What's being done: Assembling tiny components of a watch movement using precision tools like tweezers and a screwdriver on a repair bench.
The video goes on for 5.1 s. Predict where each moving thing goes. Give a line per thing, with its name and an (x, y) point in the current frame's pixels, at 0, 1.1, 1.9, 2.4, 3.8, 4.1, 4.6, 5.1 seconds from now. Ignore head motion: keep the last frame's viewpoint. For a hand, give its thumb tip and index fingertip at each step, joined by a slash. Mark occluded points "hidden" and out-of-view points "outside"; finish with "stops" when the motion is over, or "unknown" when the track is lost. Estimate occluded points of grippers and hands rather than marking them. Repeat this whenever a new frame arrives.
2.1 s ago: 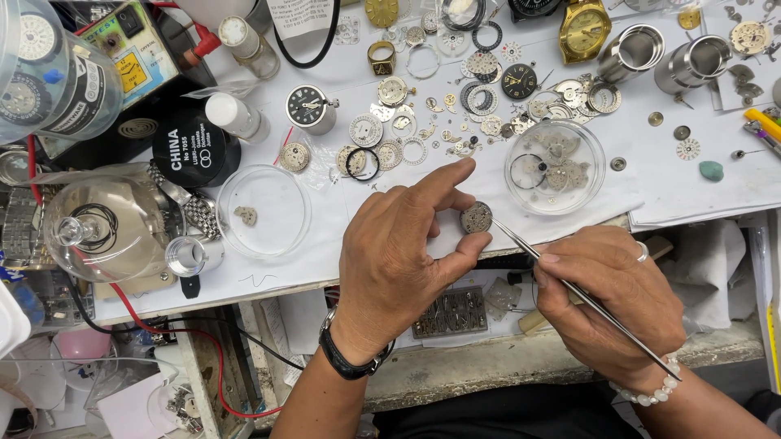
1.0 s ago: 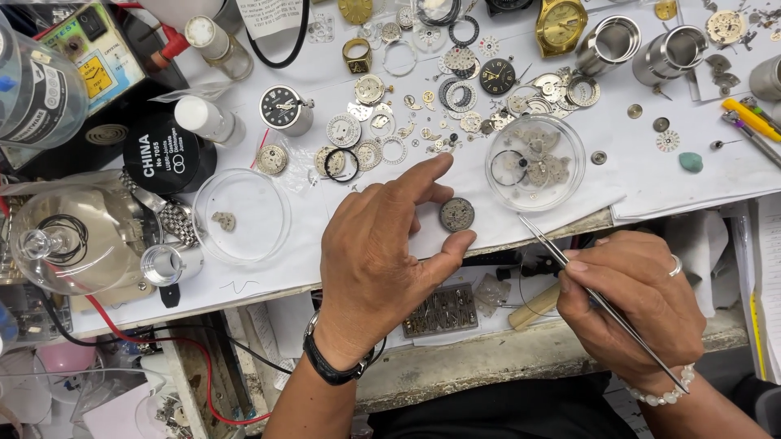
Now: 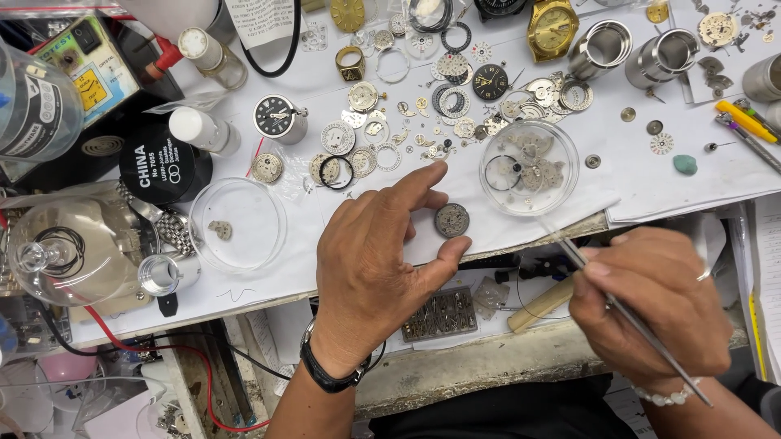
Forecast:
steel tweezers: (624, 310) (552, 290) (522, 279) (496, 297) outside (604, 254) (442, 246) (585, 253)
round watch movement: (451, 221) (451, 222) (451, 251) (428, 254) (396, 231) (376, 245) (361, 230) (416, 255)
steel cylindrical movement holder: (664, 57) (664, 57) (664, 57) (664, 57) (703, 136) (536, 256) (404, 236) (413, 256)
left hand: (464, 232)/(434, 173) (454, 225)/(425, 170) (462, 265)/(425, 215) (435, 279)/(387, 206) (408, 256)/(390, 211) (385, 274)/(370, 205) (383, 252)/(309, 156) (457, 262)/(375, 190)
right hand: (576, 263)/(590, 270) (521, 277)/(535, 265) (471, 271)/(473, 264) (466, 295)/(462, 297) (736, 160)/outside (551, 307)/(539, 217) (389, 255)/(402, 242) (508, 266)/(534, 244)

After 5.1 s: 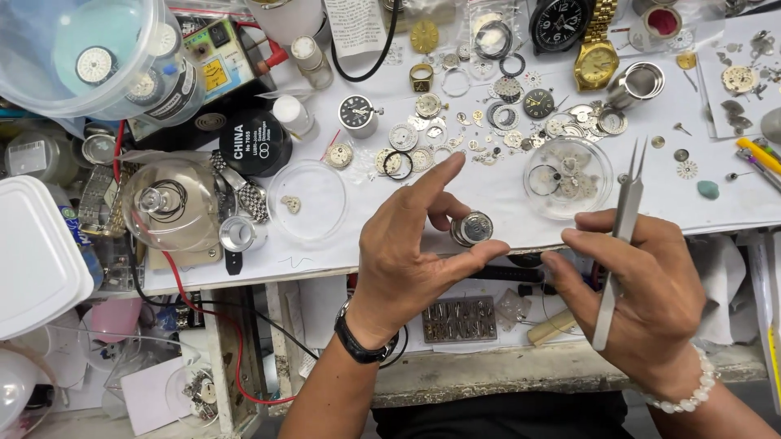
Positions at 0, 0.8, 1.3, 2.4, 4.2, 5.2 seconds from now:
steel tweezers: (620, 244) (632, 261) (619, 304) hidden (752, 190) (752, 190)
round watch movement: (476, 227) (473, 226) (464, 222) (475, 213) (467, 215) (460, 217)
steel cylindrical movement holder: (471, 229) (472, 228) (464, 225) (474, 217) (464, 218) (454, 220)
precision screwdriver with green end: (763, 172) (763, 172) (763, 172) (763, 172) (689, 203) (479, 214)
left hand: (506, 242)/(453, 166) (504, 254)/(456, 151) (494, 239)/(446, 147) (488, 236)/(443, 138) (489, 232)/(427, 148) (479, 233)/(428, 150)
right hand: (547, 255)/(575, 233) (561, 268)/(584, 254) (589, 287)/(618, 246) outside (718, 186)/(680, 206) (490, 215)/(499, 189)

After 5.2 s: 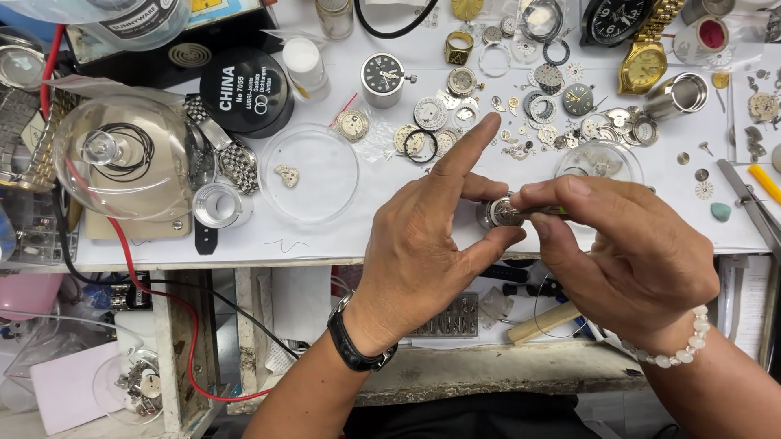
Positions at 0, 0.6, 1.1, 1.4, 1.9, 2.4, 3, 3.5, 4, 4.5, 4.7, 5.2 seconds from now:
steel tweezers: (749, 205) (749, 205) (749, 205) (749, 205) (749, 205) (749, 205) (749, 205) (749, 205) (675, 261) (594, 323) (586, 314) (581, 314)
round watch movement: (506, 211) (507, 210) (505, 213) (506, 210) (505, 211) (503, 212) (489, 211) (496, 212) (503, 206) stops
steel cylindrical movement holder: (499, 213) (500, 213) (499, 216) (501, 212) (500, 213) (497, 214) (483, 213) (490, 214) (499, 209) stops
precision screwdriver with green end: (537, 211) (521, 207) (537, 203) (545, 210) (551, 208) (557, 207) (683, 209) outside hidden hidden hidden hidden
half-moon watch rotor: hidden hidden hidden hidden hidden hidden hidden hidden hidden (582, 202) (572, 202) (540, 208)
left hand: (517, 231)/(489, 128) (515, 231)/(495, 138) (517, 233)/(490, 131) (529, 227)/(495, 133) (523, 231)/(498, 130) (521, 227)/(498, 130) (529, 237)/(491, 126) (536, 236)/(504, 127) (530, 233)/(500, 123) (530, 234)/(499, 126) (529, 233)/(498, 130) (537, 256)/(492, 121)
right hand: (538, 212)/(573, 185) (533, 216)/(560, 189) (535, 212)/(566, 175) (530, 220)/(569, 182) (553, 212)/(570, 183) (558, 204)/(570, 180) (618, 223)/(733, 175) outside unknown

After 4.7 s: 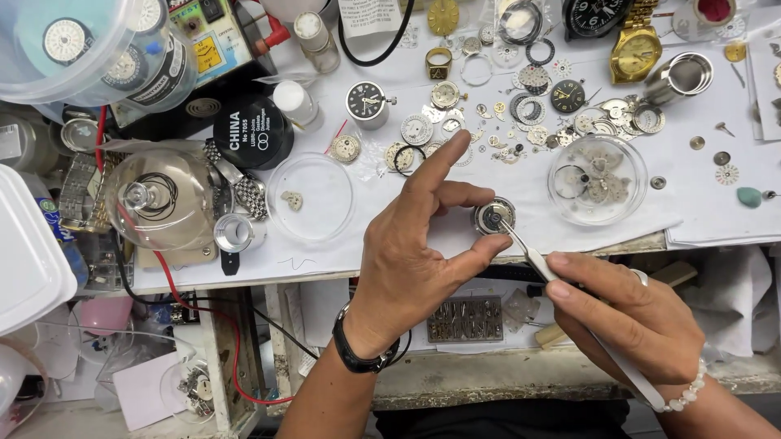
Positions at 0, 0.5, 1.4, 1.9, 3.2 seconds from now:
steel tweezers: (583, 315) (576, 315) (539, 165) (576, 182) (480, 273)
half-moon watch rotor: (498, 215) (495, 217) (367, 216) (390, 198) (410, 165)
left hand: (510, 237)/(458, 145) (513, 260)/(445, 139) (293, 299)/(262, 172) (311, 286)/(270, 165) (336, 263)/(288, 159)
right hand: (561, 304)/(556, 287) (554, 297)/(546, 285) (475, 175)/(483, 174) (533, 184)/(542, 169) (485, 265)/(466, 253)

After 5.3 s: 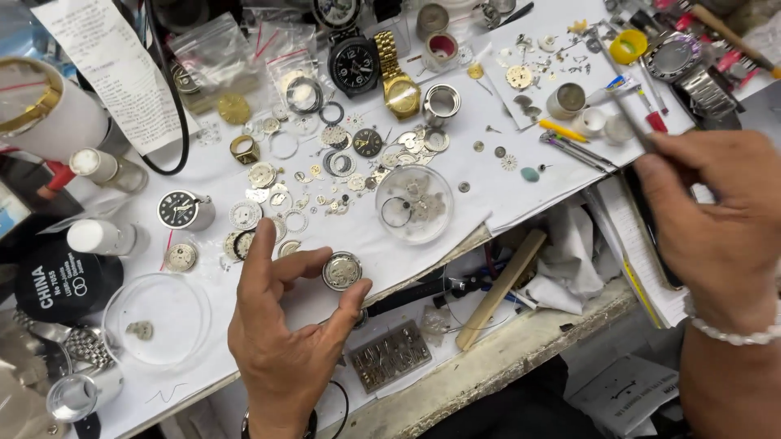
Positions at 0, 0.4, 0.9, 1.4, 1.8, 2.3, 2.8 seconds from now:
steel tweezers: (635, 122) (566, 170) (517, 172) (517, 172) (517, 172) (517, 172) (521, 259)
precision screwdriver with green end: (574, 152) (567, 162) (558, 175) (550, 187) (573, 137) hidden hidden
left hand: (366, 282)/(262, 228) (357, 288)/(271, 229) (357, 281)/(248, 237) (344, 287)/(256, 243) (373, 276)/(253, 229) (354, 286)/(263, 233) (362, 279)/(251, 237)
right hand: (646, 152)/(658, 133) (557, 167)/(566, 161) unknown

